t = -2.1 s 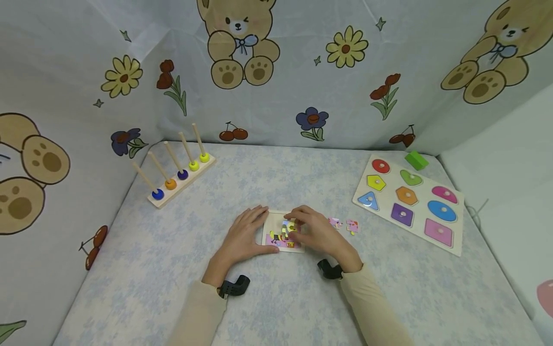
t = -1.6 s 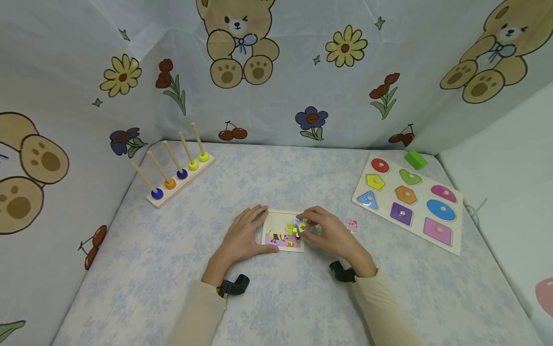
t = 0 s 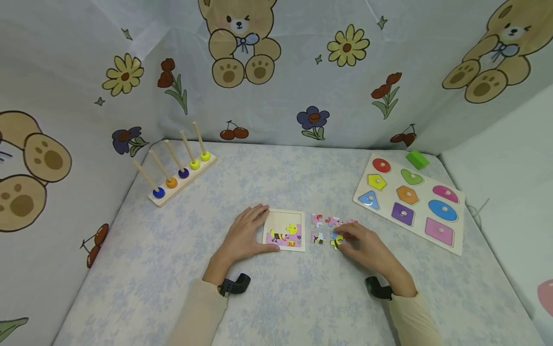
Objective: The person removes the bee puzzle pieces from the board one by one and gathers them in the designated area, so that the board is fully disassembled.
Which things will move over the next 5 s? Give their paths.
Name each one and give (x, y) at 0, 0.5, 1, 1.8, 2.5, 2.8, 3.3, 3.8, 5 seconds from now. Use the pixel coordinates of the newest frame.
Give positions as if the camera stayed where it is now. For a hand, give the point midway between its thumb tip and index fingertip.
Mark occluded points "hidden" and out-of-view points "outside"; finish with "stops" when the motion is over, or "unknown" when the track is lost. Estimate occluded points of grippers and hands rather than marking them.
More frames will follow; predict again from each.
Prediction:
pink puzzle piece with yellow bee head: (294, 230) (294, 230) (294, 230) (294, 230) (293, 229) (293, 229) (293, 229) (294, 228) (312, 227)
right hand: (341, 241) (340, 242) (324, 236) (301, 232) (299, 232) (298, 232) (297, 232) (298, 231) (316, 230)

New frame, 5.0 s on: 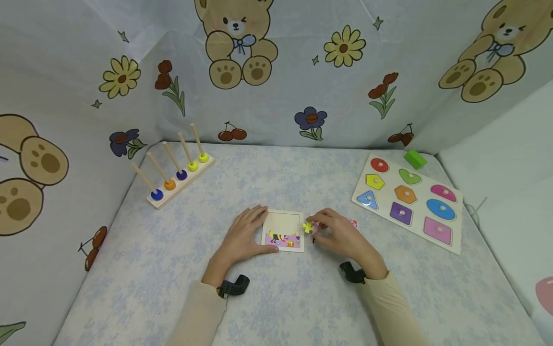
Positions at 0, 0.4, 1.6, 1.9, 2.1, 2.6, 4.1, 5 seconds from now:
pink puzzle piece with yellow bee head: (310, 227) (326, 228) (352, 242) stops
right hand: (315, 230) (329, 231) (358, 244) (357, 247) (357, 246) (347, 235) (281, 233) (274, 238)

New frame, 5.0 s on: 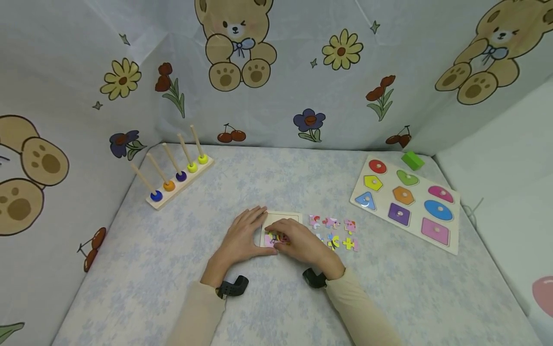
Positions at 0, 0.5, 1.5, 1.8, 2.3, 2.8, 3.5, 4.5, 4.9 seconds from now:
pink corner puzzle piece with striped bee tail: (270, 239) (270, 239) (272, 237) (277, 236) (293, 236) (304, 244) (315, 256) stops
right hand: (273, 239) (272, 240) (275, 234) (281, 233) (299, 235) (311, 243) (321, 254) (318, 251) (303, 241)

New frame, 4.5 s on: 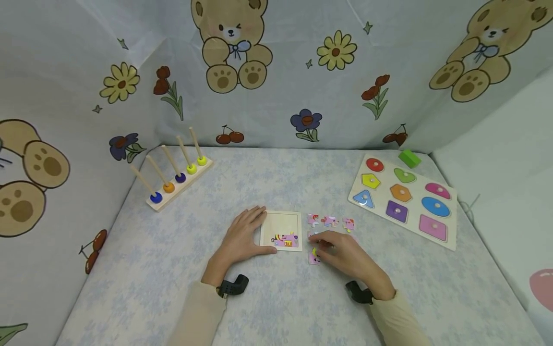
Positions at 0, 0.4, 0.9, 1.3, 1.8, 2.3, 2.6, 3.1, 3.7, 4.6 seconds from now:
right hand: (317, 249) (301, 239) (286, 239) (285, 241) (284, 241) (284, 241) (282, 241) (280, 242) (281, 242) (289, 238)

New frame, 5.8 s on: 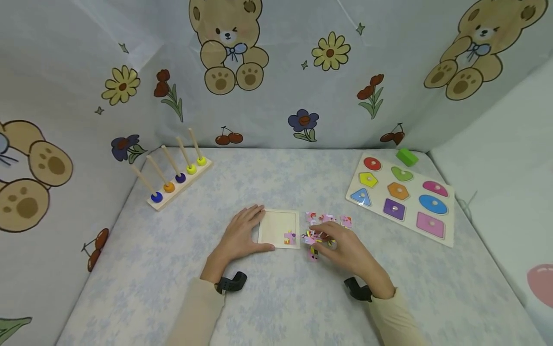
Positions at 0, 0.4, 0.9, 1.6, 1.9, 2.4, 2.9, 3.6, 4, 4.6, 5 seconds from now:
pink edge puzzle piece with bee belly and legs: (310, 237) (320, 240) (327, 244) (330, 256) (330, 257) (329, 256) hidden hidden hidden hidden hidden
right hand: (315, 240) (323, 243) (331, 248) (334, 259) (334, 261) (333, 259) (313, 243) (295, 236) (293, 240) stops

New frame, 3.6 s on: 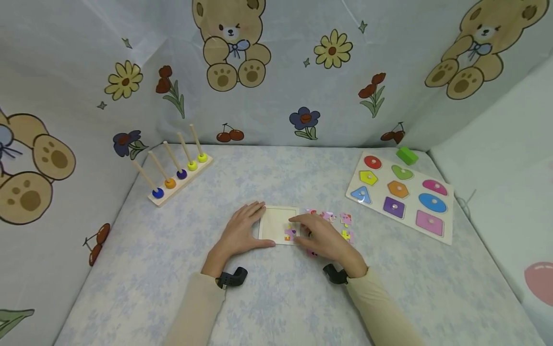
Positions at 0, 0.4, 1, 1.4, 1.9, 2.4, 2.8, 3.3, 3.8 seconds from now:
pink corner puzzle piece with orange honey pot: (289, 235) (290, 235) (290, 235) (290, 236) (292, 234) (302, 233) (314, 236) (335, 241) (346, 252)
right hand: (296, 233) (293, 237) (292, 238) (293, 238) (296, 236) (306, 235) (319, 238) (339, 245) (353, 253)

